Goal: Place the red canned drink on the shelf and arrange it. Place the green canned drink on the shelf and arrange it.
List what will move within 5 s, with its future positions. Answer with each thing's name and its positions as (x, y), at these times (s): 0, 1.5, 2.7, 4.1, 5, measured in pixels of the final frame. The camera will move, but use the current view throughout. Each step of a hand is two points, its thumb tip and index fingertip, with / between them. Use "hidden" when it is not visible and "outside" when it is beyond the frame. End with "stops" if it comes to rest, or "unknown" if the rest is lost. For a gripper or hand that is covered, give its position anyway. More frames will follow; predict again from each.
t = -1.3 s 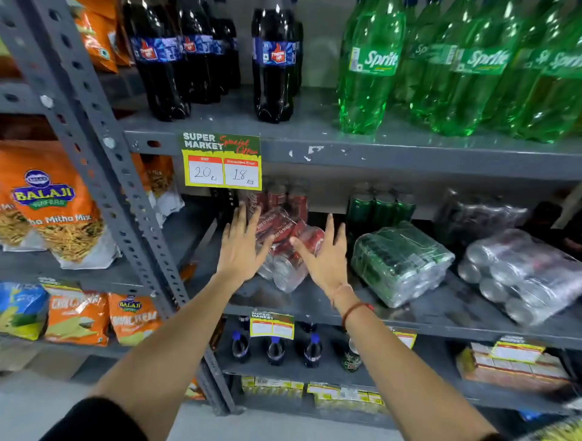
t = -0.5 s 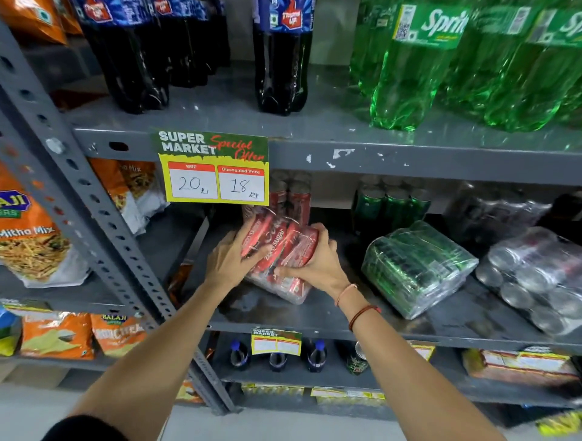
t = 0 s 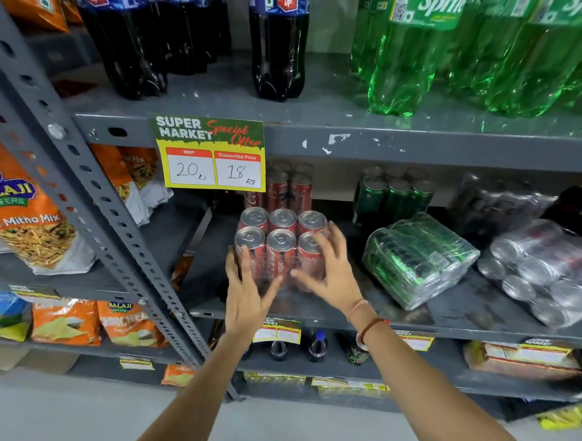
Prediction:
six-pack of red cans: (281, 246) (270, 247) (236, 244) stops
six-pack of green cans: (419, 260) (419, 260) (421, 261) (444, 270) (431, 262)
left hand: (282, 275)/(242, 240) (287, 276)/(251, 239) (431, 268)/(377, 220) (442, 316)/(421, 257) (436, 243)/(403, 224)
right hand: (292, 269)/(309, 230) (274, 232)/(281, 209) (435, 238)/(456, 218) (443, 301)/(496, 262) (461, 249)/(455, 235)

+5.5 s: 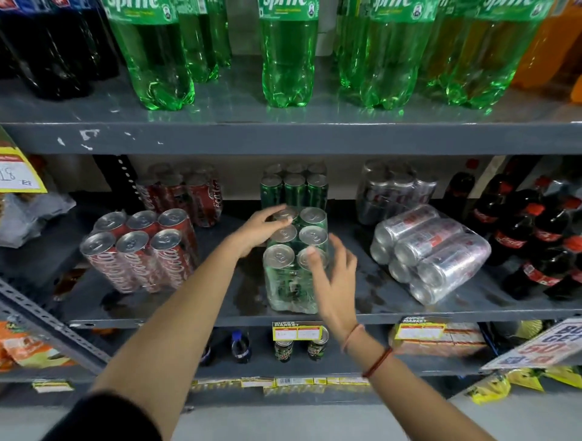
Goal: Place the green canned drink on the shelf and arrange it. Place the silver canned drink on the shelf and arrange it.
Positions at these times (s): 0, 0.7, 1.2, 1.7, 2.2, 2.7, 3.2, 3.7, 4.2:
six-pack of silver cans: (430, 253) (430, 253) (430, 253) (430, 253) (417, 252) (410, 255) (397, 249) (404, 248) (425, 249)
left hand: (295, 219)/(289, 204) (319, 272)/(264, 231) (270, 274)/(276, 215) (267, 279)/(271, 217) (421, 249)/(400, 195) (433, 258)/(419, 212) (423, 286)/(369, 238) (429, 240)/(378, 217) (444, 226)/(424, 205)
right hand: (309, 248)/(326, 232) (293, 238)/(307, 207) (290, 283)/(322, 225) (298, 271)/(323, 222) (442, 246)/(489, 227) (439, 245)/(462, 232) (427, 267)/(444, 235) (446, 216)/(442, 204) (454, 250)/(463, 240)

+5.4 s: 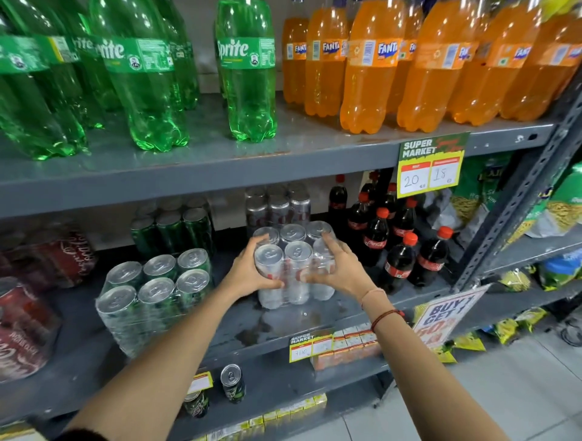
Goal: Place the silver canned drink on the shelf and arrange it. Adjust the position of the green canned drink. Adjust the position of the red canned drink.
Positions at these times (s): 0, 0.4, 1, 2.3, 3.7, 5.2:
six-pack of red cans: (25, 327) (25, 327) (25, 327) (25, 327) (45, 315) (59, 326)
six-pack of green cans: (155, 297) (155, 297) (155, 297) (162, 304) (172, 315) (172, 315)
six-pack of silver cans: (295, 264) (296, 271) (302, 283) (313, 279) stops
left hand: (284, 286)/(270, 239) (289, 296)/(270, 249) (292, 311)/(272, 259) (148, 329)/(127, 270) outside outside
right hand: (302, 276)/(322, 233) (316, 287)/(322, 237) (320, 300)/(328, 248) (171, 324)/(184, 259) outside outside

